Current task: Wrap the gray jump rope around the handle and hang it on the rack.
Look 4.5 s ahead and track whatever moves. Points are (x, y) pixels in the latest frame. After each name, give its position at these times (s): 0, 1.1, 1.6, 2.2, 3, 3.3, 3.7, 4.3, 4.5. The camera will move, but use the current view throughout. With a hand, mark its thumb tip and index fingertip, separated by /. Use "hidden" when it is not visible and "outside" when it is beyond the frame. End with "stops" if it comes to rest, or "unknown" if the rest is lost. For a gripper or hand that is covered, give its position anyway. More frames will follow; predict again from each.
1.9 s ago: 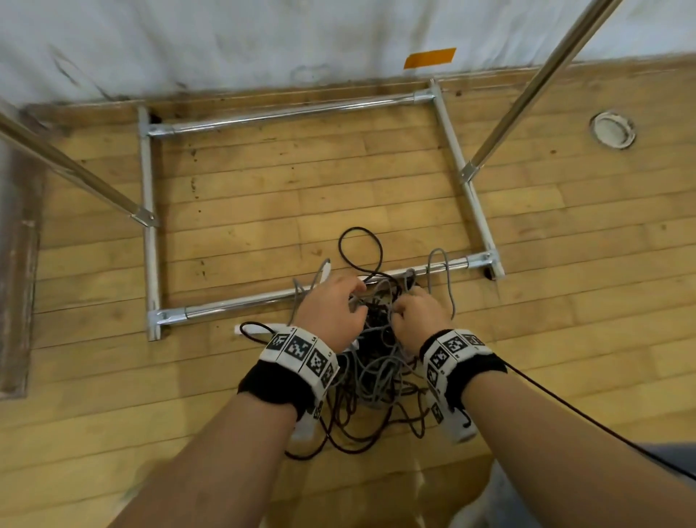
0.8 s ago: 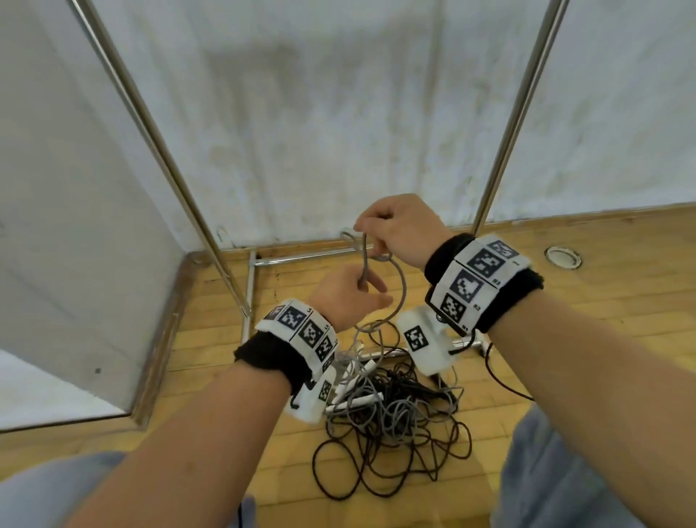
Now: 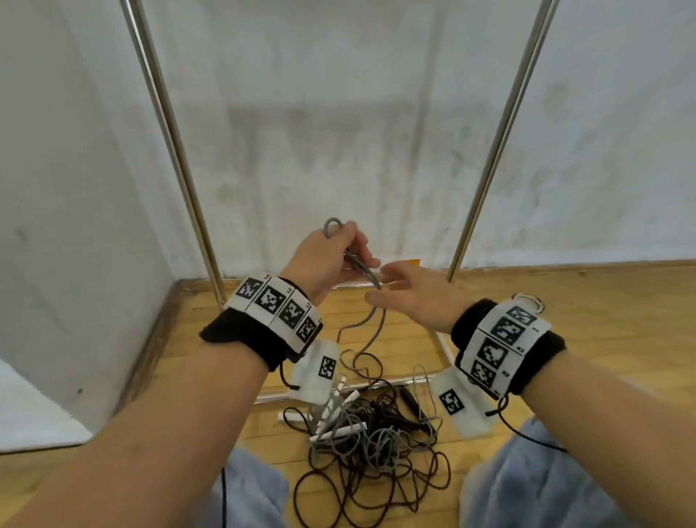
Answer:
gray jump rope with white handles: (368, 281) (348, 291) (346, 291) (367, 268) (316, 293) (353, 288) (368, 276) (345, 299) (340, 297)
left hand: (350, 222)/(364, 243) (345, 272)/(352, 280) (327, 248)/(336, 256) (361, 297)/(365, 311) (279, 232)/(288, 233) (372, 297)/(373, 298) (366, 296)/(372, 307) (317, 242)/(325, 248) (294, 232)/(301, 238)
right hand: (363, 293)/(374, 274) (360, 258)/(358, 249) (337, 303)/(341, 317) (410, 187)/(400, 196) (329, 324)/(340, 340) (369, 243)/(368, 257) (441, 199)/(425, 207) (325, 333)/(338, 342) (340, 315)/(356, 335)

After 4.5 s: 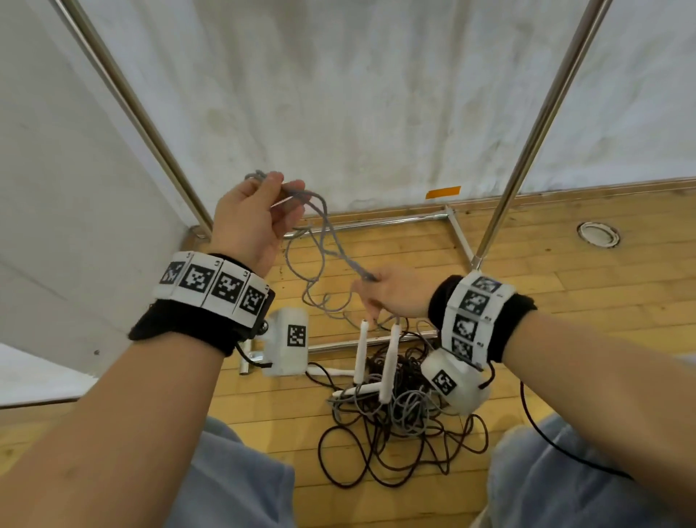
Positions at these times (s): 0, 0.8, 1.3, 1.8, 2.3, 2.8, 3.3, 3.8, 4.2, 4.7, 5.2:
gray jump rope with white handles: (343, 261) (358, 277) (346, 277) (351, 259) (354, 222) (367, 197) (336, 179) (296, 183) (306, 196) (274, 185) (357, 259)
left hand: (273, 172)/(283, 179) (354, 240)/(359, 251) (338, 230)/(349, 241) (360, 273)/(368, 266) (354, 256)/(353, 260) (359, 224)/(359, 228) (337, 197)/(340, 207) (313, 194)/(315, 201) (318, 200)/(329, 203) (284, 198)/(274, 199) (373, 276)/(347, 287)
right hand: (347, 282)/(368, 310) (377, 209)/(372, 221) (373, 252)/(370, 267) (361, 225)/(356, 240) (387, 164)/(397, 200) (418, 140)/(436, 193) (389, 199)/(389, 226) (363, 223)/(365, 250) (330, 272)/(337, 304) (353, 258)/(379, 280) (373, 221)/(377, 232)

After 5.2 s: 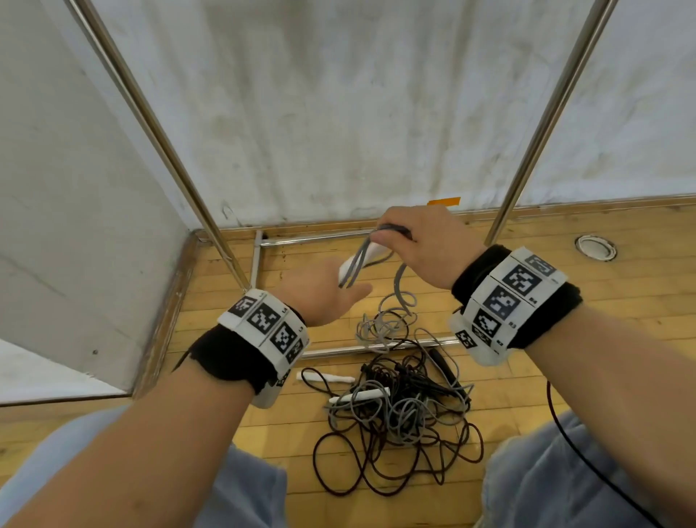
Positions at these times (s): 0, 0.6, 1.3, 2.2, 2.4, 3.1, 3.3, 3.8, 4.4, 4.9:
gray jump rope with white handles: (357, 265) (379, 253) (332, 214) (341, 239) (328, 239) (394, 266) (388, 235) (338, 212) (327, 198) (324, 228)
left hand: (372, 281)/(346, 292) (357, 279)/(374, 273) (344, 253)/(325, 233) (327, 262)/(315, 251) (309, 260)/(298, 249) (382, 288)/(366, 284) (369, 265)/(359, 254) (336, 234)/(327, 221) (327, 213)/(306, 213) (322, 242)/(306, 240)
right hand: (373, 228)/(376, 238) (406, 226)/(414, 238) (353, 260)/(360, 283) (328, 281)/(359, 298) (357, 278)/(392, 286) (391, 220)/(406, 242) (390, 244)/(391, 253) (353, 242)/(365, 280) (356, 258)/(356, 278) (342, 255)/(377, 283)

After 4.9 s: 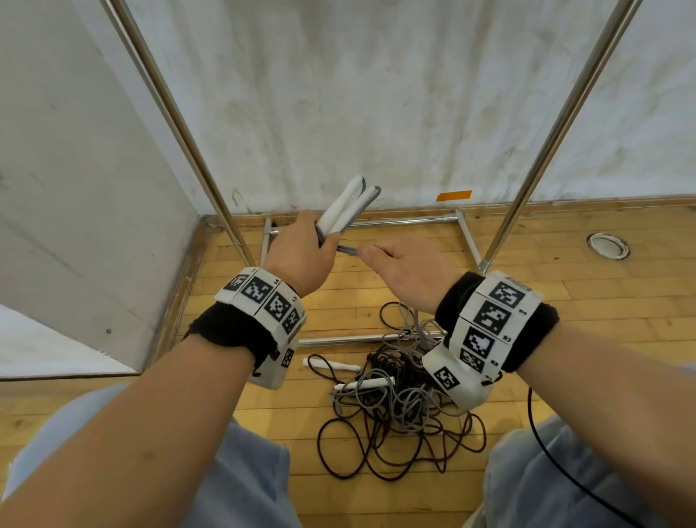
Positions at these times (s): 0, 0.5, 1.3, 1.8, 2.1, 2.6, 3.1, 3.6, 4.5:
gray jump rope with white handles: (339, 214) (360, 267) (396, 267) (382, 224) (358, 202) (356, 187) (326, 172) (349, 236) (403, 269)
left hand: (335, 229)/(320, 226) (381, 276)/(358, 271) (372, 284)/(367, 280) (372, 248)/(364, 244) (353, 223)/(344, 224) (357, 208)/(339, 204) (328, 194)/(308, 177) (336, 253)/(331, 238) (390, 282)/(386, 278)
right hand: (358, 241)/(391, 269) (365, 257)/(372, 284) (415, 194)/(431, 227) (375, 240)/(390, 275) (370, 244)/(367, 270) (357, 259)/(360, 271) (361, 229)/(367, 257) (360, 251)/(373, 278) (398, 224)/(433, 241)

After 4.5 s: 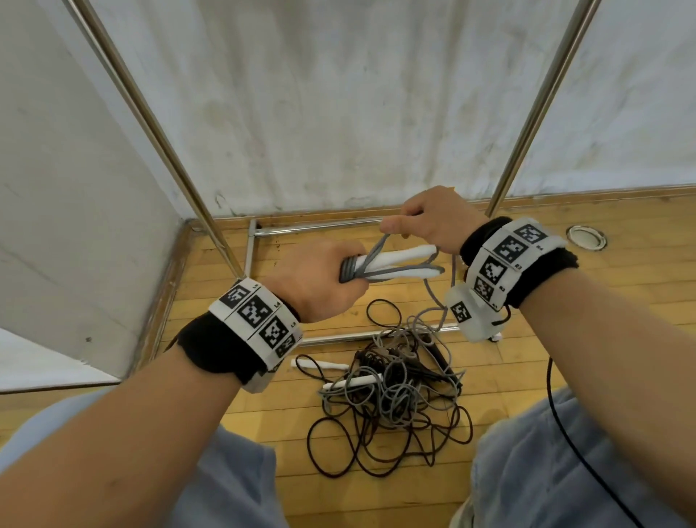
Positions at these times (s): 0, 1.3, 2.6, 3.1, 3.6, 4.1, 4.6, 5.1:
gray jump rope with white handles: (381, 265) (361, 199) (339, 237) (376, 274) (376, 229) (332, 189) (353, 197) (316, 205)
left hand: (368, 278)/(364, 273) (351, 205)/(337, 215) (332, 257)/(326, 241) (372, 283)/(359, 281) (371, 253)/(357, 249) (333, 201)/(321, 198) (346, 208)/(335, 211) (316, 218)/(300, 208)
right hand: (375, 220)/(411, 235) (338, 276)/(334, 283) (365, 209)/(370, 239) (383, 191)/(392, 219) (387, 230)/(389, 232) (341, 243)/(352, 268) (337, 259)/(339, 281) (349, 229)/(383, 255)

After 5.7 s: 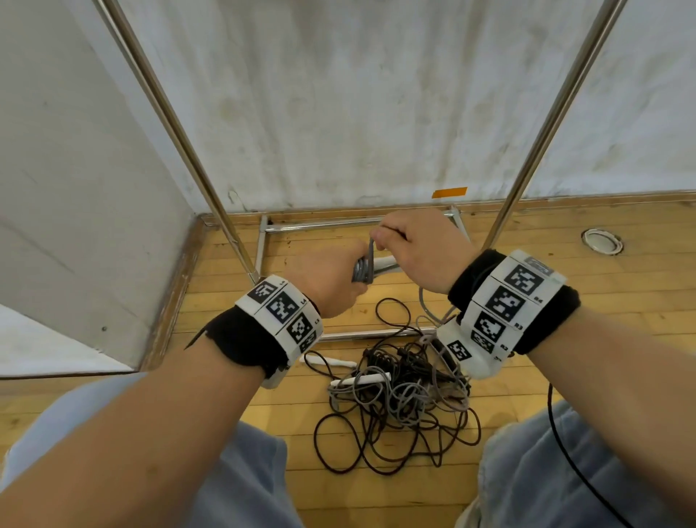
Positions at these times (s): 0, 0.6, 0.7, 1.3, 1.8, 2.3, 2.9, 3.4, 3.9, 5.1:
gray jump rope with white handles: (370, 267) (393, 261) (383, 232) (344, 187) (325, 192) (349, 260) (389, 271) (354, 198) (349, 197) (371, 266)
left hand: (368, 282)/(365, 261) (396, 279)/(388, 268) (390, 253)/(388, 237) (345, 195)/(336, 202) (333, 202)/(319, 194) (356, 274)/(346, 261) (397, 282)/(375, 278) (357, 208)/(351, 219) (355, 200)/(341, 213) (381, 281)/(368, 262)
right hand: (373, 223)/(383, 249) (397, 216)/(402, 227) (402, 215)/(402, 227) (355, 228)/(354, 256) (352, 239)/(373, 259) (346, 252)/(385, 267) (379, 233)/(425, 239) (365, 210)/(370, 240) (349, 240)/(341, 260) (375, 231)/(396, 254)

